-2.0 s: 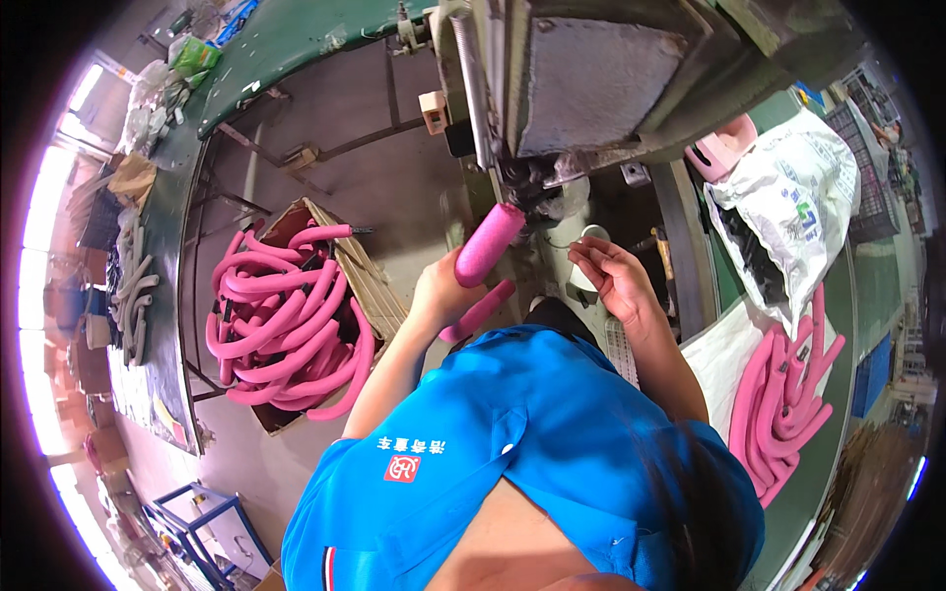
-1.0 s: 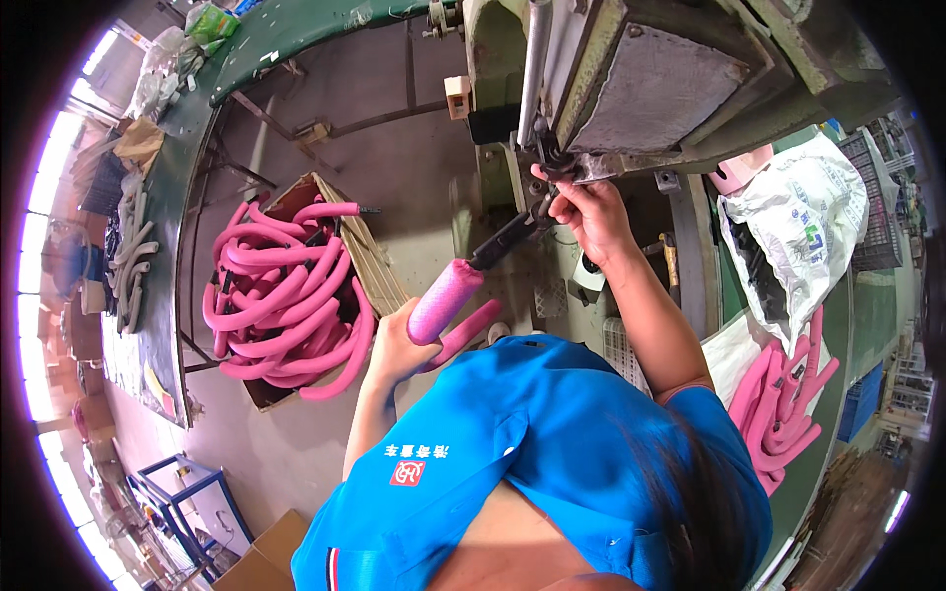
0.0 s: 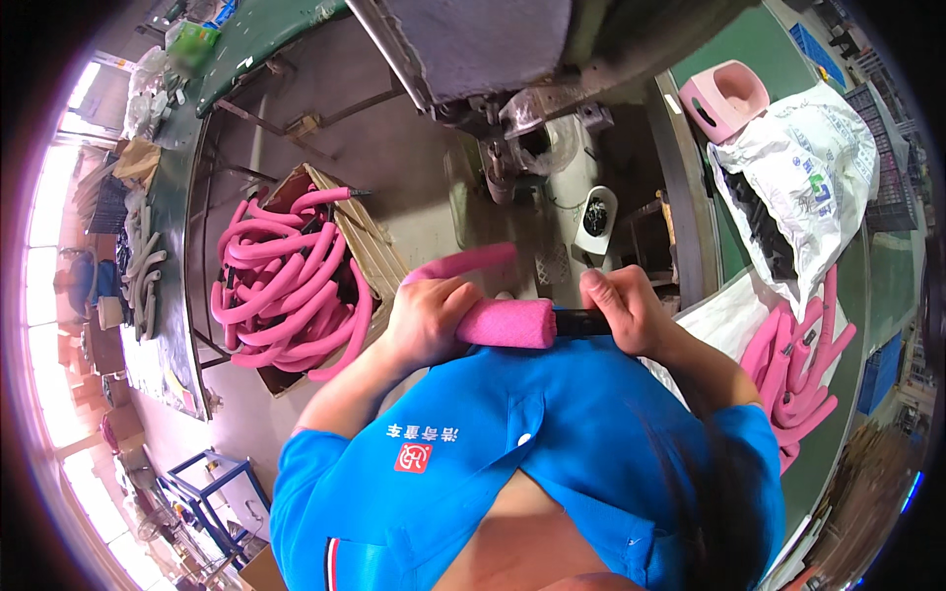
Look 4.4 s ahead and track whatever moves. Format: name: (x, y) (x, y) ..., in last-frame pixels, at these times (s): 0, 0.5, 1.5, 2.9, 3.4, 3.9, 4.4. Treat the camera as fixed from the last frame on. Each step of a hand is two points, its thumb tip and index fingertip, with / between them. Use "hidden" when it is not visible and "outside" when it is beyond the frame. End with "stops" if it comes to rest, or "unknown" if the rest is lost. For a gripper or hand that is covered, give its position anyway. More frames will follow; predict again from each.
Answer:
curved pink foam-covered bar: (485, 321) (465, 282) (636, 287) (589, 274) (560, 284) (596, 295) (572, 308)
black plastic connector: hidden hidden hidden hidden hidden (653, 256) (623, 253)
left hand: (478, 323)/(472, 301) (456, 295)/(449, 276) (684, 279)/(636, 159) (602, 310)/(595, 227) (576, 318)/(567, 243) (612, 333)/(616, 280) (590, 344)/(595, 295)
right hand: (586, 275)/(603, 310) (652, 223)/(631, 261) (584, 357)/(591, 326) (701, 213)/(691, 205) (747, 221)/(753, 231) (644, 245)/(672, 251) (619, 214)/(643, 229)

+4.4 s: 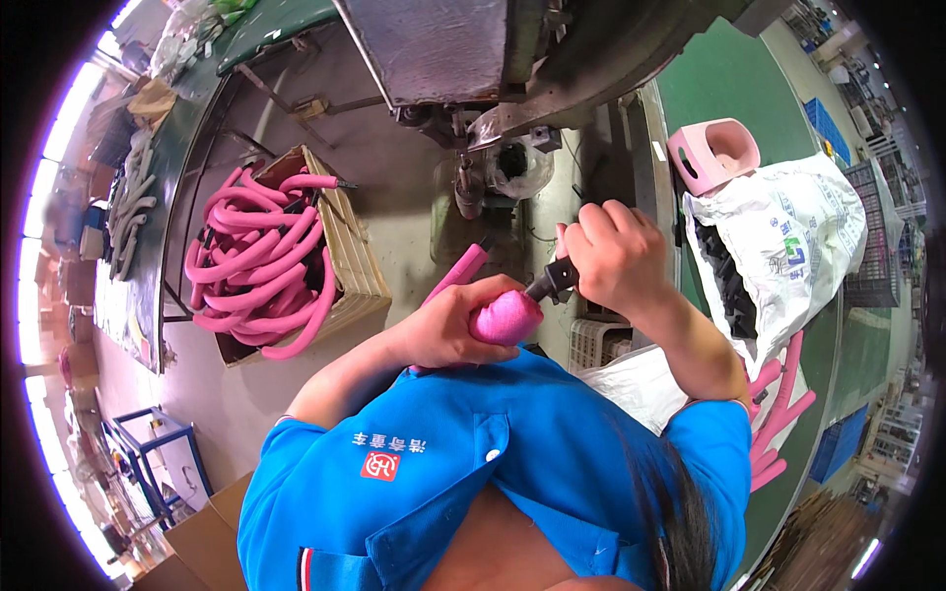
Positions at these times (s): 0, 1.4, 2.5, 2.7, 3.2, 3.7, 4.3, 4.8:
curved pink foam-covered bar: (503, 319) (480, 283) (448, 226) (445, 220) (445, 223) (417, 246) (366, 285) (325, 304)
black plastic connector: (562, 275) (517, 232) (484, 161) (480, 163) (477, 165) (476, 177) (395, 208) (368, 229)
left hand: (514, 356)/(528, 311) (492, 308)/(494, 267) (452, 259)/(448, 226) (447, 256)/(444, 228) (446, 260)/(444, 229) (413, 287)/(418, 243) (374, 320)/(372, 286) (326, 331)/(326, 301)
right hand: (564, 237)/(586, 255) (527, 187)/(546, 226) (575, 256)/(569, 253) (572, 255)/(558, 247) (556, 228)/(539, 215) (547, 200)/(537, 190) (483, 157)/(487, 166) (513, 203)/(499, 206)

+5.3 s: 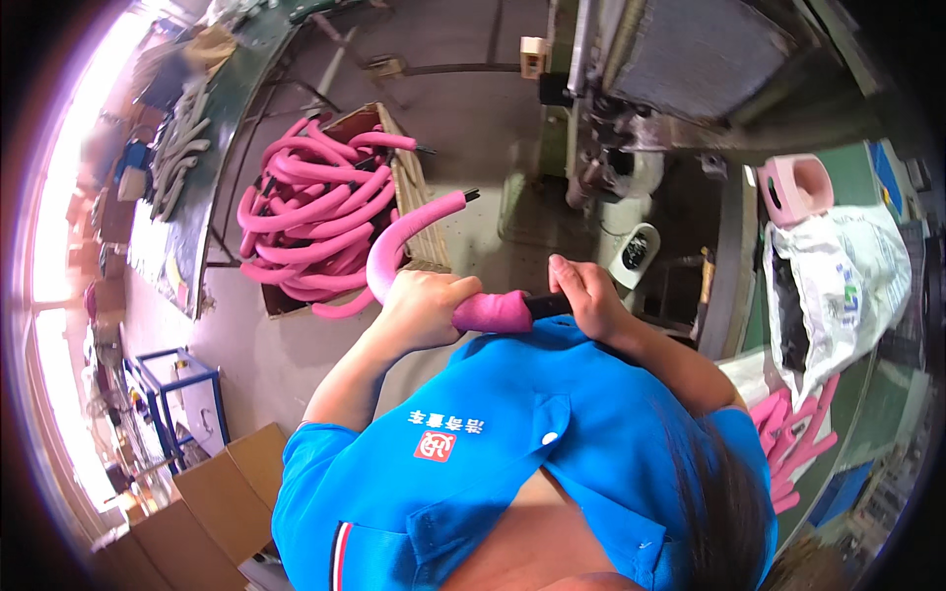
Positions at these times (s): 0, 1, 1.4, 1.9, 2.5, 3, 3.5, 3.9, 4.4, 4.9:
curved pink foam-covered bar: (723, 459) (723, 459) (710, 448) (673, 343) (599, 295) (615, 294) (624, 282) (565, 289) (553, 218) (551, 205)
black plastic connector: hidden hidden hidden hidden hidden (781, 310) (737, 281) (663, 266) (606, 174) (594, 158)
left hand: (463, 315)/(471, 297) (443, 244)/(451, 222) (523, 241)/(542, 223) (689, 287)/(685, 268) (582, 321)/(588, 276) (599, 321)/(602, 281) (602, 307)/(607, 276) (553, 317)/(561, 281) (547, 250)/(538, 228) (547, 244)/(545, 223)
right hand: (559, 256)/(561, 289) (735, 341)/(732, 345) (693, 472)/(701, 472) (630, 374)/(649, 364) (777, 263)/(776, 277) (779, 305)/(774, 307) (772, 276)/(754, 277) (704, 234)/(683, 243) (629, 148)/(628, 145) (620, 125)/(620, 119)

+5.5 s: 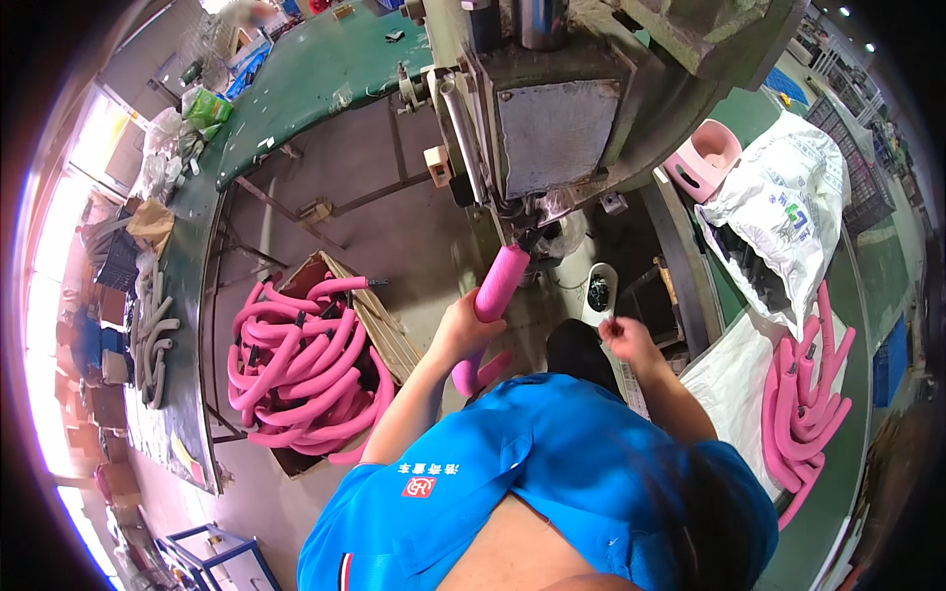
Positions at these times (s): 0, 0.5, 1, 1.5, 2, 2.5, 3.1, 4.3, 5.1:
curved pink foam-covered bar: (495, 293) (491, 290) (454, 340) (476, 367) (536, 377) (584, 393) (539, 360) (627, 342) (655, 359)
black plastic connector: (529, 233) (530, 236) (506, 275) (535, 307) (632, 377) (656, 396) (283, 327) (686, 274) (722, 271)
left hand: (501, 324)/(490, 303) (495, 322)/(486, 301) (463, 366)/(453, 344) (483, 396)/(475, 364) (534, 388)/(534, 358) (574, 398)/(570, 380) (387, 365)/(374, 355) (667, 380)/(653, 301) (666, 399)/(659, 315)
right hand: (616, 313)/(615, 311) (602, 268)/(595, 263) (549, 230)/(548, 231) (558, 224)/(556, 236) (655, 327)/(640, 349) (660, 347)/(650, 382) (654, 300)/(648, 307) (606, 405)/(600, 376) (666, 384)/(677, 342)

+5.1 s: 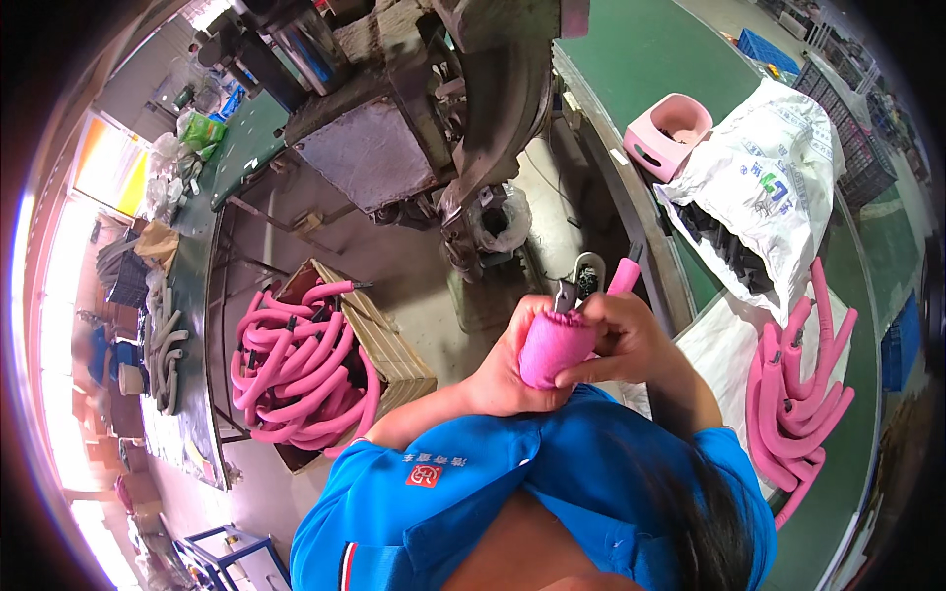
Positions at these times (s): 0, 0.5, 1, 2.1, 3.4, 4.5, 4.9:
curved pink foam-covered bar: (551, 350) (545, 326) (525, 324) (530, 356) (541, 399) (512, 362) (456, 298)
black plastic connector: hidden hidden hidden (713, 242) (594, 349) (540, 305) (474, 234)
left hand: (572, 393)/(561, 304) (569, 361)/(551, 282) (545, 362)/(535, 293) (538, 392)/(536, 322) (549, 420)/(566, 375) (521, 385)/(531, 342) (474, 312)/(469, 269)
right hand: (557, 378)/(571, 333) (554, 330)/(568, 281) (633, 250)/(633, 256) (706, 254)/(716, 255) (586, 331)/(618, 324) (517, 268)/(557, 276) (463, 203)/(475, 205)

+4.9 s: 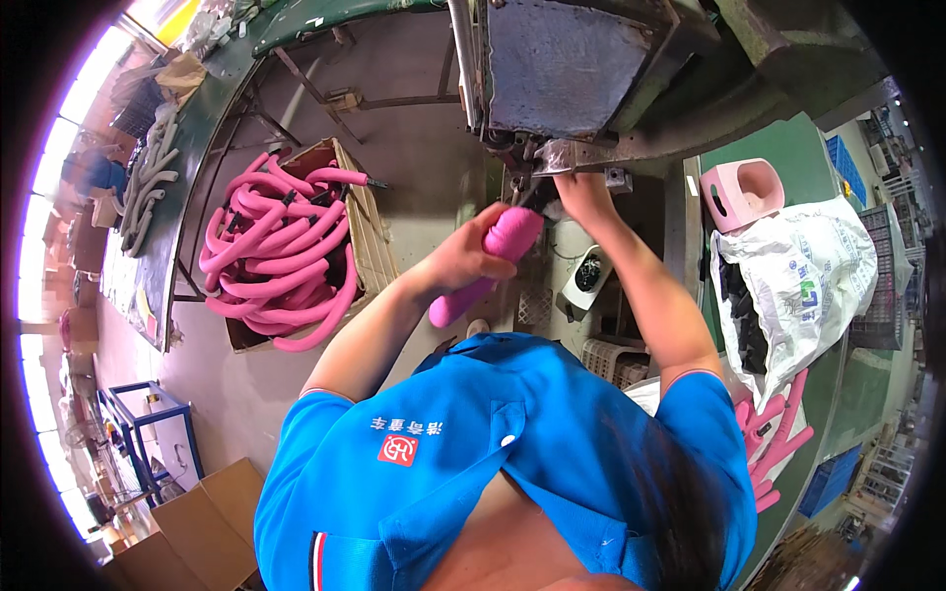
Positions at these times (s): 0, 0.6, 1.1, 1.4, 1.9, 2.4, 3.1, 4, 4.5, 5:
curved pink foam-covered bar: (498, 251) (476, 250) (469, 250) (469, 242) (464, 239) (326, 268) (293, 247) hidden hidden hidden
black plastic connector: (540, 192) (528, 178) (544, 186) (540, 187) (550, 189) (352, 164) hidden hidden hidden hidden
left hand: (512, 274)/(522, 227) (505, 248)/(515, 201) (495, 254)/(511, 208) (491, 255)/(508, 213) (487, 249)/(512, 201) (343, 251)/(345, 218) (334, 245)/(334, 218) (374, 288)/(376, 262) (427, 267)/(434, 239) (439, 287)/(453, 264)
right hand: (546, 157)/(553, 164) (529, 143)/(538, 145) (551, 148)/(551, 150) (548, 151)/(548, 151) (556, 146)/(562, 168) (571, 199)/(573, 221) (585, 244)/(577, 235) (536, 179)/(532, 183) (563, 182)/(559, 194) (694, 444)/(708, 454)

